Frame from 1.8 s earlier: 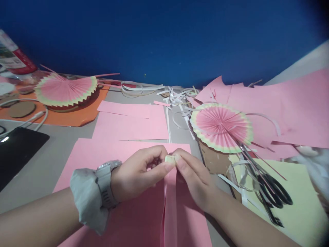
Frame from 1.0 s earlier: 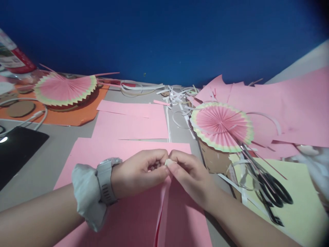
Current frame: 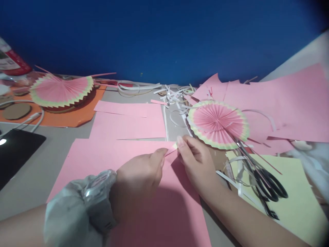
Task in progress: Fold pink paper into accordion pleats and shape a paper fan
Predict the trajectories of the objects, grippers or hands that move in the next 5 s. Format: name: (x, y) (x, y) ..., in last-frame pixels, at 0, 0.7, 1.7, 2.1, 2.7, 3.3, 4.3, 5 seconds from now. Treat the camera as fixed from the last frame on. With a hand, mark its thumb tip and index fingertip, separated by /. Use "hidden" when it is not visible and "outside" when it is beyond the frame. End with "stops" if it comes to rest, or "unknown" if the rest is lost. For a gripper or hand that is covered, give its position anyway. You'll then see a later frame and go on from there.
folded pink paper strip with yellow-green ends: (167, 155) (163, 157) (175, 130) (160, 135) (154, 144) (165, 190) (163, 176) (166, 181)
left hand: (164, 161)/(168, 156) (156, 159)/(164, 150) (148, 127)/(149, 123) (140, 128)/(140, 127) (140, 119)/(146, 121) (165, 148)/(169, 143) (162, 149)/(153, 162) (164, 151)/(156, 164)
right hand: (179, 140)/(187, 157) (195, 130)/(196, 146) (216, 123)/(212, 142) (194, 133)/(197, 124) (164, 154)/(163, 156) (170, 146)/(178, 161) (171, 152)/(172, 160) (169, 148)/(176, 163)

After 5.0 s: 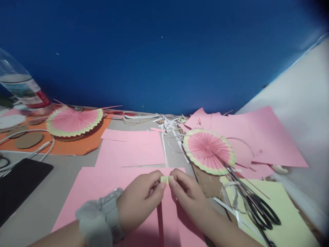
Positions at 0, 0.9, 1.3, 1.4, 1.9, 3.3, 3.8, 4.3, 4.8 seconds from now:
folded pink paper strip with yellow-green ends: (169, 213) (173, 222) (173, 224) (173, 223) (171, 222) (169, 226) (169, 217) (171, 218) (171, 214)
left hand: (165, 181)/(159, 194) (170, 186)/(165, 202) (173, 189)/(167, 200) (174, 190)/(168, 199) (169, 184)/(163, 196) (168, 183)/(164, 196) (165, 177)/(163, 188) (164, 189)/(163, 204) (165, 188)/(165, 200)
right hand: (169, 177)/(176, 192) (171, 183)/(175, 196) (169, 181)/(176, 194) (172, 179)/(177, 195) (173, 179)/(173, 193) (169, 182)/(175, 194) (167, 186)/(179, 199) (169, 189)/(179, 199) (169, 190)/(177, 200)

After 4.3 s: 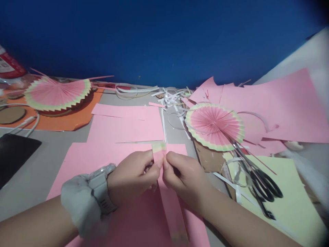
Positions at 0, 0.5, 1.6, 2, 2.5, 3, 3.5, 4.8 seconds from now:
folded pink paper strip with yellow-green ends: (168, 189) (167, 186) (161, 171) (162, 173) (158, 163) (165, 189) (163, 196) (162, 169)
left hand: (162, 163)/(160, 177) (162, 162)/(162, 173) (161, 156)/(156, 167) (163, 158)/(160, 168) (156, 146)/(155, 158) (168, 159)/(181, 171) (167, 168)/(162, 187) unknown
right hand: (167, 163)/(177, 173) (167, 164)/(175, 173) (167, 166)/(175, 173) (167, 166)/(173, 172) (166, 165)/(174, 174) (171, 154)/(178, 168) (164, 158)/(166, 166) (173, 146)/(176, 161)

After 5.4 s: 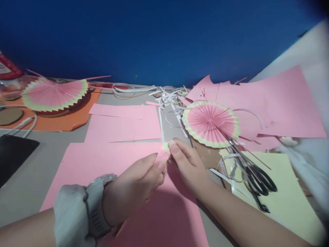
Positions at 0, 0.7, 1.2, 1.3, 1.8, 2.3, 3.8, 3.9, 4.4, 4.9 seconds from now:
folded pink paper strip with yellow-green ends: (158, 165) (159, 164) (158, 165) (158, 166) (155, 182) (155, 187) (156, 166) stops
left hand: (166, 156)/(161, 177) (167, 159)/(166, 187) (168, 159)/(161, 185) (169, 160)/(163, 183) (163, 159)/(163, 187) (165, 159)/(166, 181) (163, 160)/(163, 178) (164, 160)/(160, 181) (163, 158)/(161, 185) (166, 160)/(165, 182)
right hand: (170, 143)/(173, 160) (168, 148)/(174, 165) (168, 145)/(172, 162) (166, 146)/(171, 162) (168, 146)/(171, 164) (166, 147)/(171, 164) (165, 146)/(171, 161) (164, 147)/(171, 161) (165, 146)/(173, 162) (167, 144)/(168, 159)

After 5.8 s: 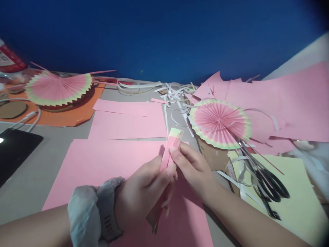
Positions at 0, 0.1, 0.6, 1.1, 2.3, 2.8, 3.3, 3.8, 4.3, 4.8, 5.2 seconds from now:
folded pink paper strip with yellow-green ends: (166, 168) (167, 168) (167, 170) (168, 165) (168, 164) (167, 169) (172, 165) (168, 164) (166, 155) (168, 158) (167, 155)
left hand: (175, 162)/(171, 184) (177, 165)/(171, 189) (177, 165)/(171, 195) (179, 166)/(169, 180) (173, 160)/(170, 183) (174, 163)/(172, 189) (179, 168)/(174, 190) (177, 164)/(174, 185) (170, 158)/(170, 190) (173, 162)/(170, 195) (173, 160)/(169, 186)
right hand: (171, 149)/(173, 165) (172, 147)/(174, 163) (170, 148)/(172, 162) (175, 144)/(176, 158) (175, 145)/(174, 161) (170, 149)/(173, 168) (180, 142)/(183, 162) (170, 148)/(176, 166) (171, 149)/(173, 164) (171, 149)/(174, 164) (171, 148)/(172, 163)

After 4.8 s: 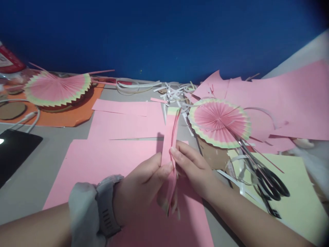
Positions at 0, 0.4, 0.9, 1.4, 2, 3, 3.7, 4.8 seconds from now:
folded pink paper strip with yellow-green ends: (168, 158) (166, 154) (169, 154) (169, 156) (167, 159) (174, 168) (171, 157) (172, 150)
left hand: (173, 161)/(170, 194) (173, 159)/(169, 186) (176, 158)/(168, 180) (171, 162)/(167, 185) (174, 160)/(167, 189) (178, 171)/(175, 192) (174, 165)/(173, 187) (175, 165)/(172, 185)
right hand: (170, 148)/(174, 163) (171, 148)/(172, 162) (171, 147)/(169, 159) (173, 146)/(174, 165) (171, 146)/(175, 163) (197, 129)/(197, 151) (172, 144)/(175, 160) (176, 143)/(176, 159)

